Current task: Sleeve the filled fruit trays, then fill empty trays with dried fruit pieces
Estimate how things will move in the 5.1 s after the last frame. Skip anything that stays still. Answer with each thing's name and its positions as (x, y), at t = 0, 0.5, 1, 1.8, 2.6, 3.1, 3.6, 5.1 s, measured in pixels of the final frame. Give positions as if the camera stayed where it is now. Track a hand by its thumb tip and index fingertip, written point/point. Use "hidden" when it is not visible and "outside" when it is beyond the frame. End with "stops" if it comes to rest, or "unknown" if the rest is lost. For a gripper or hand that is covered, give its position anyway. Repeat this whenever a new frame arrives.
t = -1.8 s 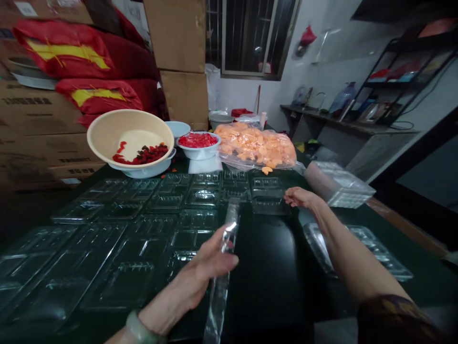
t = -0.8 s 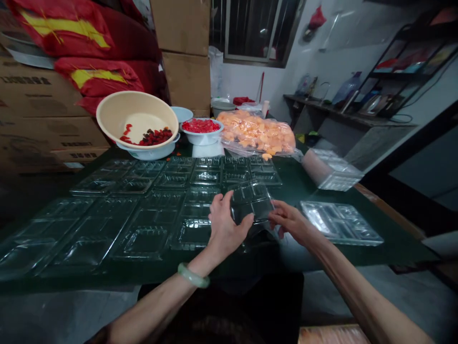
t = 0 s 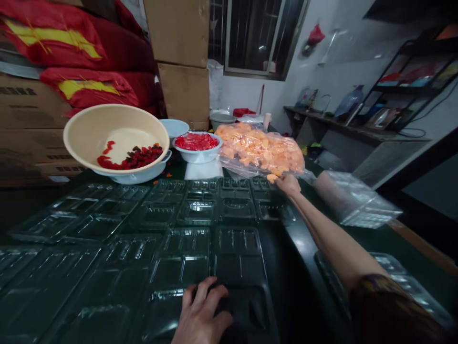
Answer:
clear plastic compartment tray: (268, 199) hidden hidden (282, 198) (281, 207) stops
pale orange dried fruit slice: (273, 178) hidden hidden hidden (272, 215) stops
stack of clear plastic trays: (390, 282) (390, 282) (390, 282) (390, 282) (377, 283) (344, 291) (344, 312) (262, 300)
left hand: (227, 332)/(229, 325) (228, 324)/(231, 302) (223, 323)/(228, 300) (225, 328)/(229, 307) (338, 318)/(331, 299) (421, 343)/(342, 264) (384, 298)/(395, 339) (258, 278)/(282, 323)

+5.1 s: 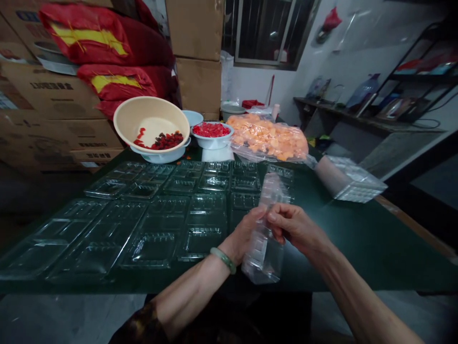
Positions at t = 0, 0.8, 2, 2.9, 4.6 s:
stack of clear plastic trays: (265, 229) (277, 232) (287, 241) (251, 202) (292, 209)
left hand: (263, 207)/(277, 232) (276, 211)/(281, 217) (277, 220)/(281, 213) (227, 183)/(245, 177) (263, 196)/(278, 192)
right hand: (268, 215)/(276, 225) (267, 216)/(272, 224) (279, 224)/(284, 237) (326, 227)/(337, 233) (358, 219)/(368, 225)

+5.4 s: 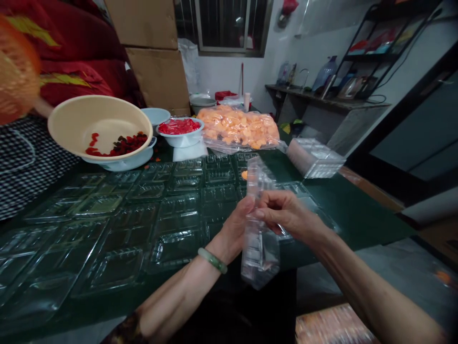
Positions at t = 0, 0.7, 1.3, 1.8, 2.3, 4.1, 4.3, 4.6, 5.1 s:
stack of clear plastic trays: (258, 224) (262, 219) (221, 193) (226, 186) (267, 179) hidden hidden hidden hidden
clear plastic compartment tray: hidden hidden (287, 163) (272, 168) (280, 168) (280, 168) hidden hidden hidden
left hand: (257, 197)/(273, 217) (265, 198)/(269, 198) (209, 169)/(229, 164) (213, 163)/(232, 161) (252, 156)/(271, 158) (196, 196)/(197, 195) (151, 167)/(154, 167) (119, 144)/(117, 144) (140, 154)/(136, 156)
right hand: (257, 211)/(272, 217) (256, 206)/(265, 216) (297, 146)/(299, 151) (282, 156)/(285, 153) (287, 190)/(281, 192) unknown

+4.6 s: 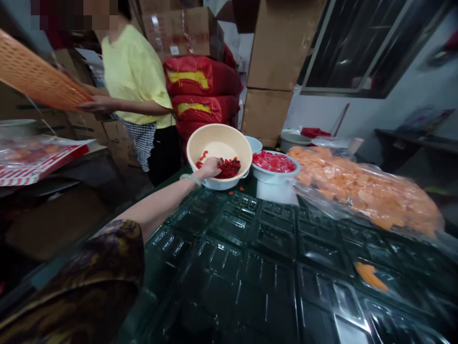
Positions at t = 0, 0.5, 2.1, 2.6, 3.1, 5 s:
large beige plastic basin: (219, 152) (218, 151) (285, 150) stops
handful of red-orange dried fruit pieces: hidden hidden (227, 173) (222, 176) (231, 173) (223, 158)
left hand: (226, 168)/(224, 167) (237, 180)/(233, 182) (226, 184)/(233, 175) (228, 178)/(226, 177) (240, 174)/(239, 171) (228, 150)/(228, 152)

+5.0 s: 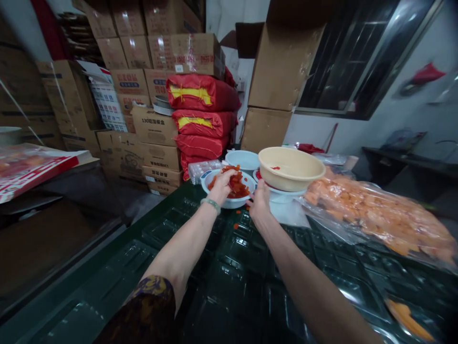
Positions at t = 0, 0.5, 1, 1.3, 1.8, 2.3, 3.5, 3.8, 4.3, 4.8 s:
handful of red-orange dried fruit pieces: (233, 177) (230, 220) (146, 248) (118, 261) (69, 313) (83, 297) (104, 290) (99, 295) (95, 308) (94, 310)
left hand: (239, 169)/(238, 170) (236, 229)/(236, 225) (151, 236)/(135, 234) (114, 255)/(109, 247) (66, 310)/(64, 296) (81, 287)/(84, 285) (100, 295)/(95, 279) (94, 296)/(96, 281) (92, 301)/(100, 291) (94, 303)/(99, 298)
right hand: (262, 180)/(259, 182) (238, 212)/(230, 211) (186, 241)/(171, 247) (181, 251)/(177, 253) (164, 235)/(165, 229) (96, 341)/(97, 341) (259, 192)/(255, 196) (219, 207)/(219, 198) (182, 187)/(182, 188) unknown

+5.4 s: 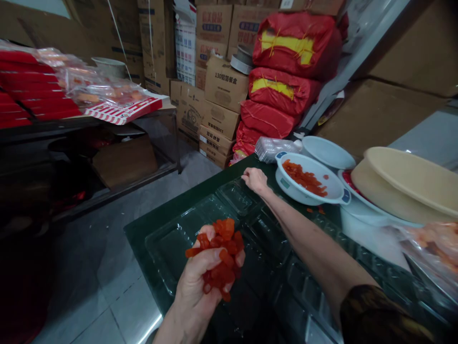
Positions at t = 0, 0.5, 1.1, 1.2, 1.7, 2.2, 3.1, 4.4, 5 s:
handful of red-orange dried fruit pieces: (220, 255) (228, 258) (248, 268) (247, 272) (244, 267) (239, 265) (242, 269) stops
small red-orange dried fruit piece: (244, 178) (251, 182) (257, 186) stops
left hand: (222, 250)/(217, 245) (236, 257)/(222, 246) (257, 257)/(239, 248) (255, 258)/(238, 248) (254, 256)/(236, 249) (248, 255)/(233, 247) (249, 258)/(234, 250) (253, 263)/(236, 252) (249, 261)/(233, 252)
right hand: (244, 175)/(245, 175) (248, 179)/(240, 183) (267, 221)/(269, 227) (272, 201)/(277, 208) (266, 179)/(267, 180) (277, 181)/(277, 186) (282, 191)/(281, 196) (277, 189)/(277, 193) (264, 182)/(264, 183)

